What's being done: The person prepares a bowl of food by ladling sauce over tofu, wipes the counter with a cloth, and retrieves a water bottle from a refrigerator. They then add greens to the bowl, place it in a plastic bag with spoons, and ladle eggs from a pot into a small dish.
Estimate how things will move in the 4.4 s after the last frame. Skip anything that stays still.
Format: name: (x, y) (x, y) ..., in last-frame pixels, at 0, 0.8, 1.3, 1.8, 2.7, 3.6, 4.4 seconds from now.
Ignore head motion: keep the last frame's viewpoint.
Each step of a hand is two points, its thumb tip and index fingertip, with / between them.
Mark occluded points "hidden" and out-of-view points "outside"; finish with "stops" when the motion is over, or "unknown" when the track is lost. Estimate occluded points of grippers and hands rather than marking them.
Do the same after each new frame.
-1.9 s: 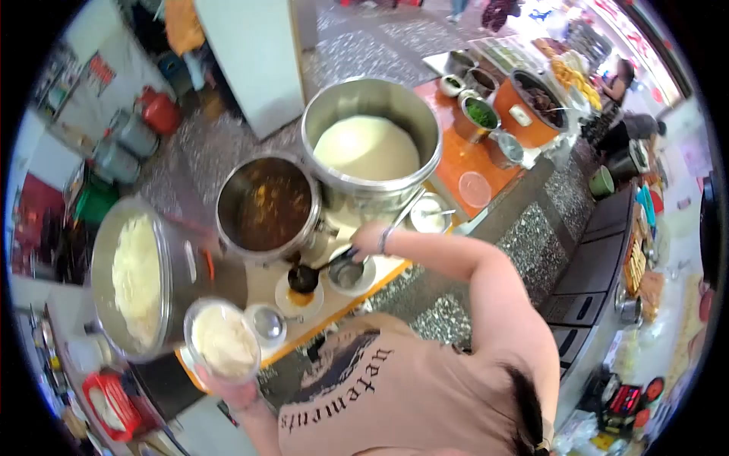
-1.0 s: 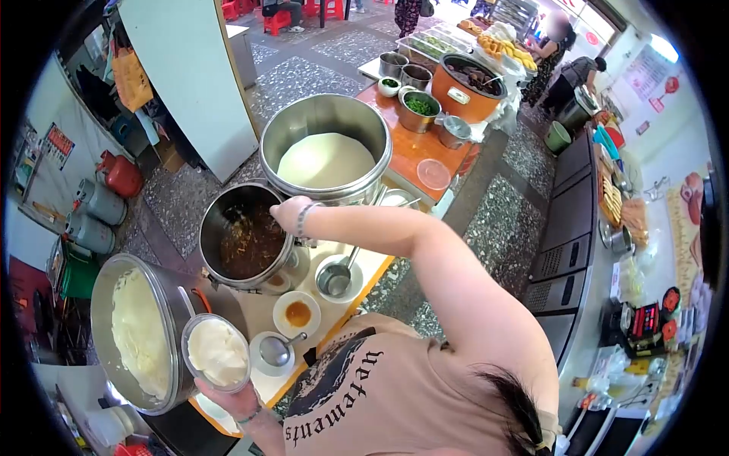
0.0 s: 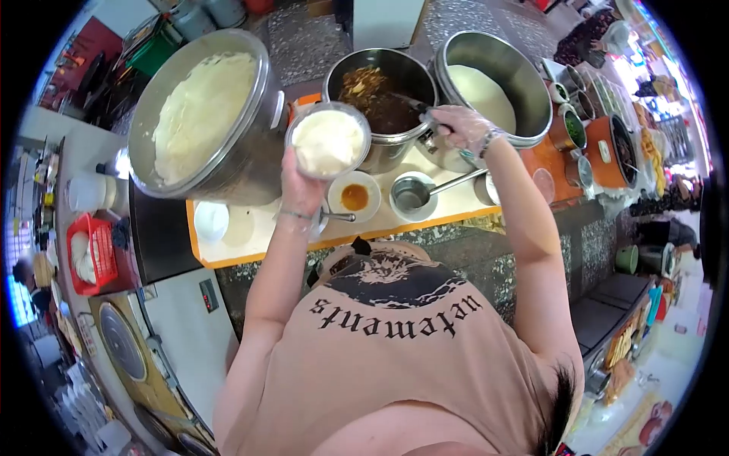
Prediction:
clear plastic bowl of tofu: (328, 140) (335, 113) (325, 119) (292, 159) (307, 173) (292, 185) (310, 152)
black ladle: (401, 100) (381, 99) (400, 95) (389, 182) (224, 196) stops
left hand: (288, 146)/(313, 129) (304, 112)/(325, 100) (291, 122)/(314, 107) (254, 168)/(277, 153) (265, 184)/(285, 172) (285, 154)/(326, 159) (312, 123)/(339, 128)
right hand: (434, 113)/(429, 121) (453, 146)/(451, 135) (469, 161)/(458, 151) (450, 218)/(443, 214) (424, 158)/(420, 163) (394, 194)/(368, 178) (377, 166)/(367, 145)

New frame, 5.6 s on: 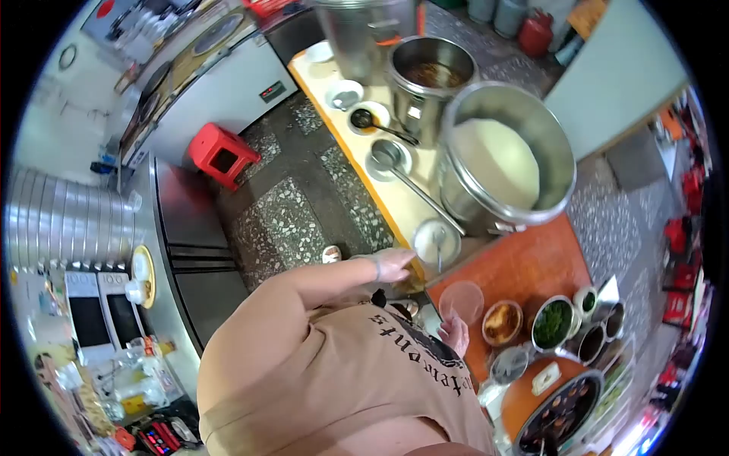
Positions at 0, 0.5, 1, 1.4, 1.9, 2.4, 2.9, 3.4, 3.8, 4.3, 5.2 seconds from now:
dark blue cloth: hidden outside outside outside outside outside (203, 17) (199, 100) (245, 201) (431, 284) (493, 248)
left hand: (373, 240)/(385, 218) (194, 192)/(195, 178) (180, 89)/(178, 85) (167, 52)/(167, 53) (179, 9)/(179, 11) outside outside (165, 67)/(180, 66) (235, 151)/(258, 160) (387, 236)/(407, 238) (417, 244)/(425, 235)
right hand: (425, 287)/(421, 287) (215, 146)/(216, 149) (195, 57)/(196, 61) (178, 22)/(181, 21) outside outside outside (164, 80)/(175, 80) (221, 192)/(235, 198) (437, 290)/(446, 293) (499, 235)/(511, 246)

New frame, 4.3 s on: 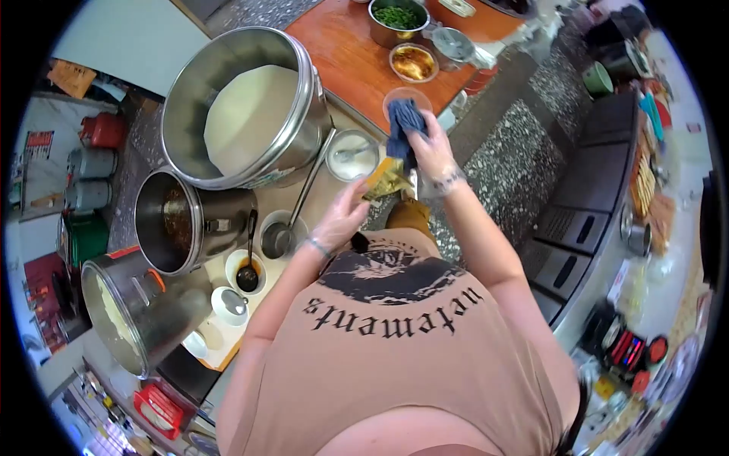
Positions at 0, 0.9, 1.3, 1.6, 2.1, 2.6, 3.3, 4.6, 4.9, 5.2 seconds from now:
dark blue cloth: (403, 129) (342, 57) (340, 50) (330, 26) (343, 38) (329, 55) (340, 58) stops
left hand: (364, 207)/(360, 182) (363, 155)/(352, 147) (380, 110)/(377, 92) (383, 116)/(382, 101) (383, 117)/(379, 99) (385, 123)/(381, 101) unknown
right hand: (408, 134)/(409, 119) (326, 56)/(334, 38) (330, 49)/(339, 34) (320, 28)/(326, 16) (332, 40)/(339, 27) (324, 66)/(323, 48) unknown

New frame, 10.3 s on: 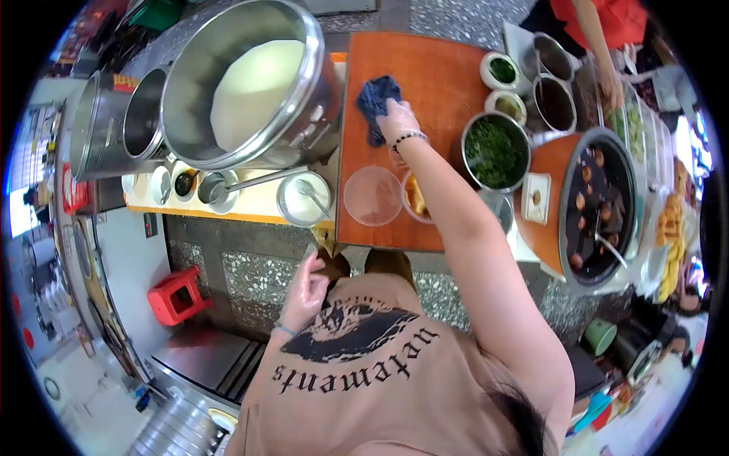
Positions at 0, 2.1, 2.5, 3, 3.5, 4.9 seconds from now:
dark blue cloth: (377, 103) (93, 189) (93, 189) hidden hidden hidden
left hand: (324, 283)/(312, 253) (102, 263)/(103, 258) (121, 263)/(123, 252) (176, 285)/(181, 271) (236, 263)/(253, 247) (303, 261)/(314, 243)
right hand: (383, 119)/(390, 109) (160, 249)/(164, 245) (214, 320)/(219, 319) (278, 350)/(281, 350) (344, 322)/(351, 319) (493, 252)/(491, 248)

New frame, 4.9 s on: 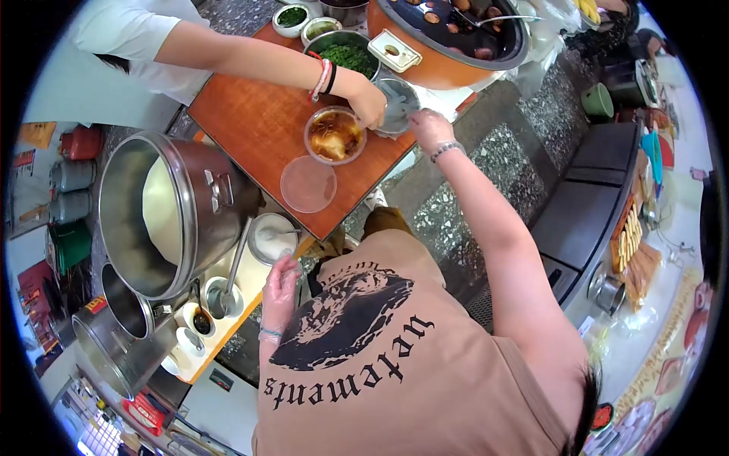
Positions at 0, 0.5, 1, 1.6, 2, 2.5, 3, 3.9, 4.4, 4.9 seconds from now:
clear plastic spoon: hidden hidden (400, 104) (438, 109) (429, 111) (429, 142) (388, 135) (408, 107) (413, 140) (398, 141)
left hand: (292, 275)/(288, 256) (321, 260)/(315, 244) (412, 112)/(395, 100) (435, 111)/(431, 108) (424, 114)/(421, 109) (430, 144)/(426, 148) (390, 142)/(388, 149) (417, 105)/(412, 112) (410, 143)/(401, 150) (393, 151)/(389, 163)
right hand: (417, 122)/(415, 121) (390, 115)/(390, 114) (412, 103)/(412, 100) (446, 109)/(439, 112) (445, 125)/(443, 105) (432, 127)/(429, 137) (412, 108)/(408, 103) (411, 119)/(412, 122) (423, 135)/(414, 132) (430, 138)/(419, 124)

